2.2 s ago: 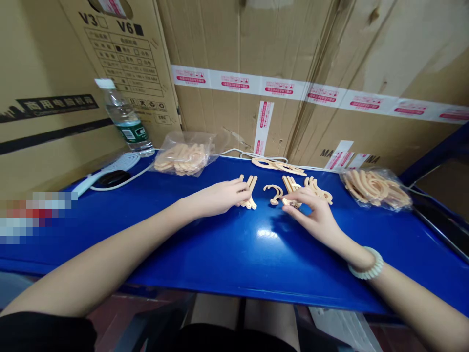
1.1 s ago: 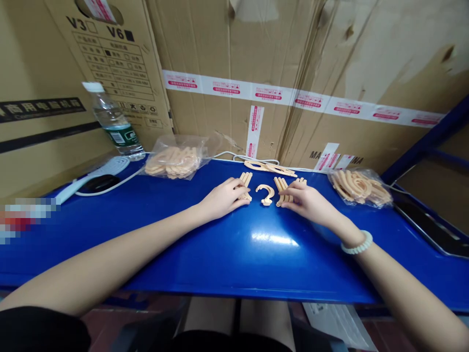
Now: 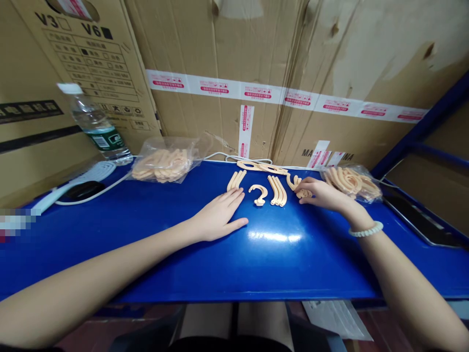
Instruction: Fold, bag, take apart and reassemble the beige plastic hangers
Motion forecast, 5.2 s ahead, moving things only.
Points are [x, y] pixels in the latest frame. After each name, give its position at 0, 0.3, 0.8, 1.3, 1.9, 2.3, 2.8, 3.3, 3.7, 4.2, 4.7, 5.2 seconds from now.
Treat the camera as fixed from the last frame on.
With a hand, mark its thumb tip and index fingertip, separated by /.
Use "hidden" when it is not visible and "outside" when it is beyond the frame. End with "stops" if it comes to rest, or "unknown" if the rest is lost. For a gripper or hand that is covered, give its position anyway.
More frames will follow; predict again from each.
beige folding hanger: [271, 169] [271, 169] [271, 169] [271, 169] [271, 169] [271, 169] [271, 169] [271, 169] [278, 171] [272, 171] [252, 199] [250, 206]
left hand: [247, 220]/[245, 195] [246, 215]/[247, 195] [236, 202]/[245, 194] [235, 200]/[244, 197] [236, 200]/[244, 196] [235, 200]/[245, 196] [235, 199]/[244, 192] [263, 173]/[267, 166] [272, 174]/[270, 170] [264, 178]/[265, 171] [246, 209]/[246, 190] [243, 205]/[246, 201]
right hand: [299, 201]/[293, 194] [298, 199]/[292, 193] [304, 200]/[293, 191] [304, 204]/[292, 191] [301, 199]/[290, 189] [295, 199]/[288, 195] [293, 198]/[288, 193] [302, 176]/[299, 178] [301, 177]/[298, 179] [294, 175]/[294, 171] [264, 202]/[264, 205] [264, 204]/[268, 211]

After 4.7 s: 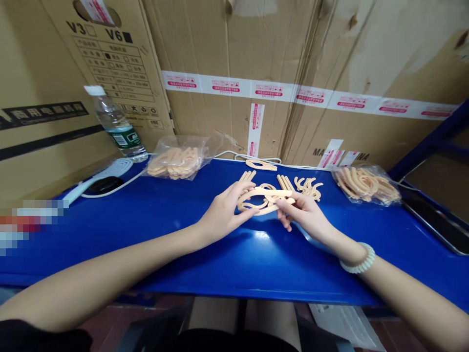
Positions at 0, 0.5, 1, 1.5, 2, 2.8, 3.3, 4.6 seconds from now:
beige folding hanger: [262, 198] [261, 205] [257, 203] [257, 201] [258, 205] [249, 230] [248, 236] [238, 219]
small beige hanger end piece: hidden hidden hidden hidden hidden hidden [292, 215] [309, 181]
left hand: [256, 208]/[256, 189] [253, 204]/[256, 200] [247, 190]/[244, 196] [245, 187]/[243, 194] [248, 194]/[239, 206] [264, 216]/[262, 215] [262, 217]/[262, 227] [256, 195]/[259, 204]
right hand: [275, 201]/[275, 205] [275, 203]/[279, 211] [282, 195]/[283, 199] [289, 190]/[292, 192] [282, 197]/[286, 195] [273, 211]/[269, 212] [276, 216]/[265, 218] [315, 186]/[310, 174]

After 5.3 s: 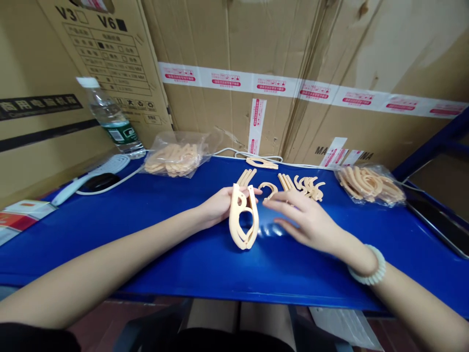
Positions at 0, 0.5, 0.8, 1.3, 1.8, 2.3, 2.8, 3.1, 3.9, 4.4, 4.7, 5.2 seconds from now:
beige folding hanger: [244, 216] [249, 214] [254, 212] [254, 211] [245, 205] [247, 208] [248, 208] [248, 208] [255, 199] [258, 201] [256, 202] [260, 211]
beige curved hanger arm: hidden hidden hidden hidden [306, 196] [291, 177] [286, 182] stops
left hand: [255, 191]/[260, 193] [250, 185]/[257, 195] [257, 200]/[256, 212] [257, 197]/[258, 211] [246, 192]/[246, 202] [251, 195]/[249, 206] [253, 195]/[250, 208] [251, 196]/[249, 207] [253, 203]/[255, 204] [255, 206]/[261, 201] [252, 203]/[258, 199] [256, 215]/[260, 208]
right hand: [278, 217]/[265, 205] [261, 235]/[256, 237] [264, 225]/[263, 228] [272, 214]/[273, 222] [276, 213]/[277, 220] [293, 194]/[282, 196] [282, 199]/[276, 195] [281, 202]/[275, 200] [277, 217]/[264, 203] [282, 213]/[273, 191] [283, 200]/[279, 191] [272, 215]/[266, 218]

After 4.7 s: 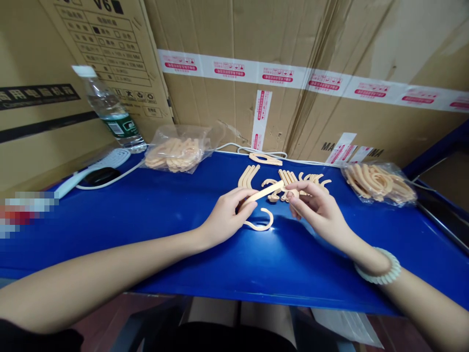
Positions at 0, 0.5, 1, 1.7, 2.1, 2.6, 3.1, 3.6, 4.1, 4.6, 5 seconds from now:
beige folding hanger: [260, 200] [264, 210] [261, 214] [247, 221] [242, 217] [248, 211] [253, 210] [260, 202] [241, 192] [238, 188] [233, 165]
beige hanger hook: hidden hidden hidden hidden hidden hidden hidden hidden hidden [280, 228] [289, 202]
small beige hanger end piece: hidden hidden hidden [283, 208] [323, 170] [312, 186] [312, 182] [312, 182] [312, 182] [312, 182] hidden
left hand: [256, 201]/[263, 197] [260, 214]/[264, 206] [265, 216]/[249, 221] [258, 201]/[258, 212] [255, 191]/[255, 196] [249, 186]/[251, 192] [254, 187]/[253, 188] [260, 206]/[264, 184] [264, 221]/[260, 225] [264, 222]/[258, 230] [241, 185]/[246, 187]
right hand: [290, 199]/[285, 189] [278, 214]/[270, 217] [273, 216]/[279, 234] [280, 213]/[276, 220] [322, 172]/[316, 173] [321, 186]/[306, 187] [268, 232]/[260, 216] [273, 223]/[272, 214] [268, 231]/[273, 225] [269, 239]/[271, 229] [281, 209]/[280, 204]

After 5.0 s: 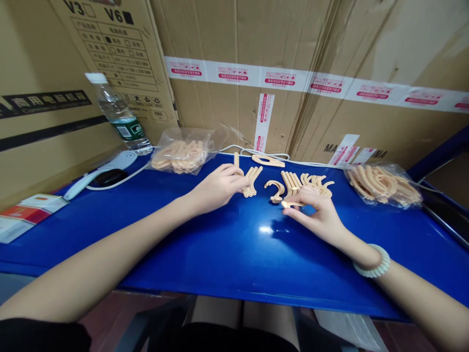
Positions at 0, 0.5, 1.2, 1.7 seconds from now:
beige folding hanger: [237, 166] [243, 182] stops
beige hanger hook: [292, 203] [292, 201] [275, 187] [277, 190]
left hand: [244, 186]/[249, 188] [237, 194]/[246, 192] [258, 222]/[264, 192] [275, 207]/[285, 199]
right hand: [284, 210]/[283, 206] [284, 207]/[283, 203] [277, 200]/[271, 193] [317, 178]/[314, 176]

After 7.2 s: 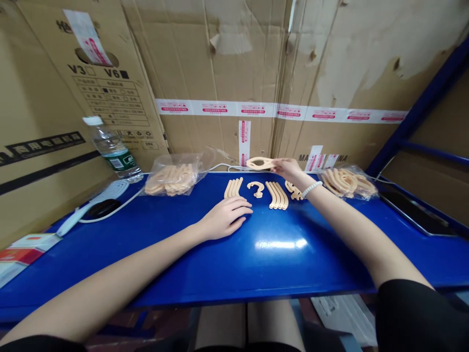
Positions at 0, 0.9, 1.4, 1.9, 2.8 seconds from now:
beige folding hanger: [262, 163] [245, 207] [248, 207] [259, 220] [246, 242]
left hand: [245, 217]/[253, 215] [248, 206]/[244, 210] [233, 194]/[232, 201] [258, 223]/[248, 227] [259, 224]/[248, 238]
right hand: [267, 163]/[272, 163] [242, 191]/[245, 193] [273, 202]/[277, 206] [268, 215]/[267, 212] [271, 225]/[263, 231]

